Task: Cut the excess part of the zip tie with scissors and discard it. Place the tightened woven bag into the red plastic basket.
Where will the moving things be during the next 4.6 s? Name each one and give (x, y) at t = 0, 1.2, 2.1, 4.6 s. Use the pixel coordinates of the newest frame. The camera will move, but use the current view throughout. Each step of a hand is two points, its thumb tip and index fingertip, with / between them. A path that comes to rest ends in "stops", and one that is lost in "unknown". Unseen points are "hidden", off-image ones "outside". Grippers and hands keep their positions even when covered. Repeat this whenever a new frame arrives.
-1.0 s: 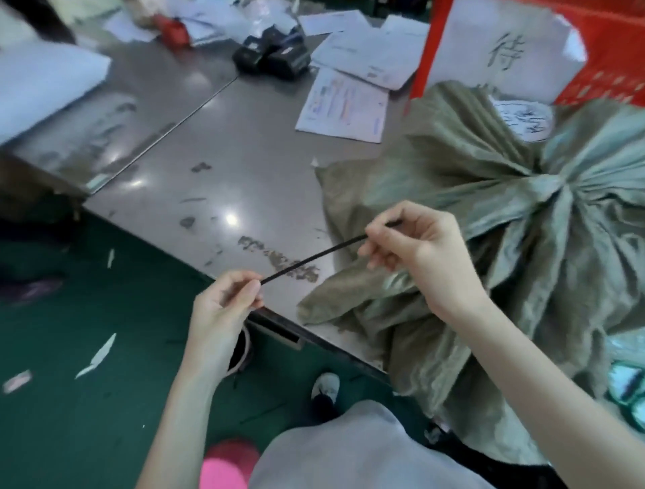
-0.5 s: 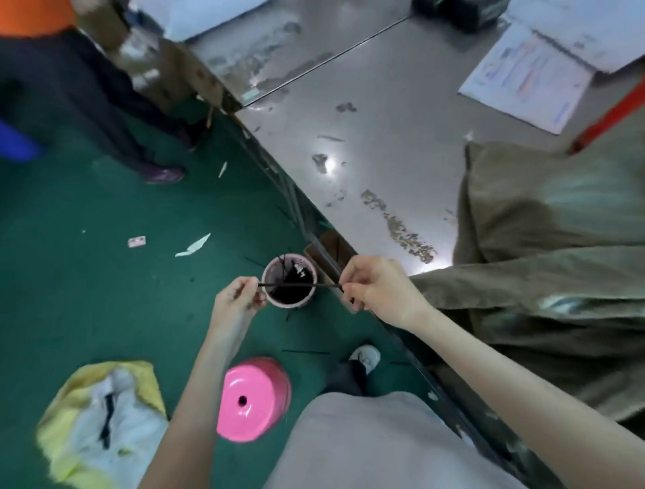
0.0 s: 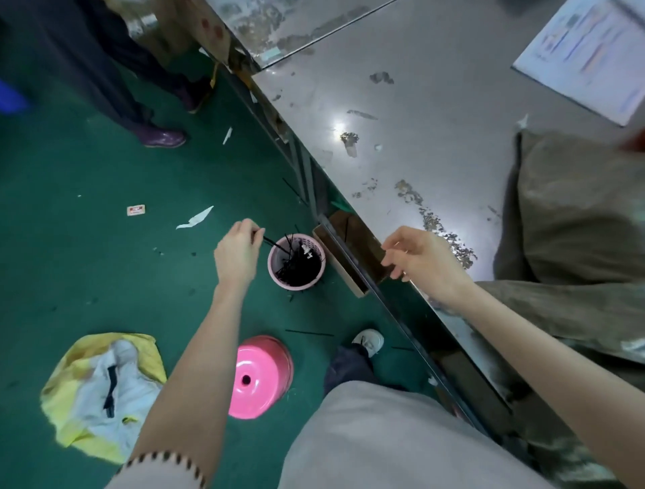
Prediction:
left hand: (260, 229)/(253, 236) (405, 175)/(411, 162) outside unknown
right hand: (392, 252)/(384, 252) (529, 218)/(520, 209) outside unknown

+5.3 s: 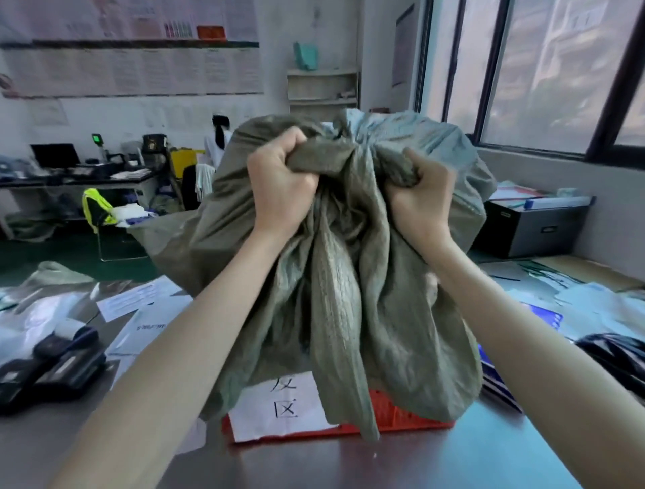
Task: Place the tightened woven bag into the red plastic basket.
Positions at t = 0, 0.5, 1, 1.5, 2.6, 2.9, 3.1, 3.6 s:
green woven bag: (338, 237) (339, 253) (344, 327) (344, 333) (341, 308) (335, 278) (337, 286) (342, 294)
left hand: (308, 166)/(307, 174) (308, 182)/(309, 185) (314, 301)/(309, 300) (299, 301)/(293, 311) (341, 296)/(323, 273) (316, 284)/(325, 269) (324, 304)/(326, 300) (309, 318)/(313, 328)
right hand: (390, 180)/(399, 188) (379, 189)/(372, 186) (365, 296)/(365, 297) (368, 295)/(368, 296) (352, 310)/(366, 273) (338, 289)/(349, 254) (356, 304)/(353, 304) (358, 308)/(388, 328)

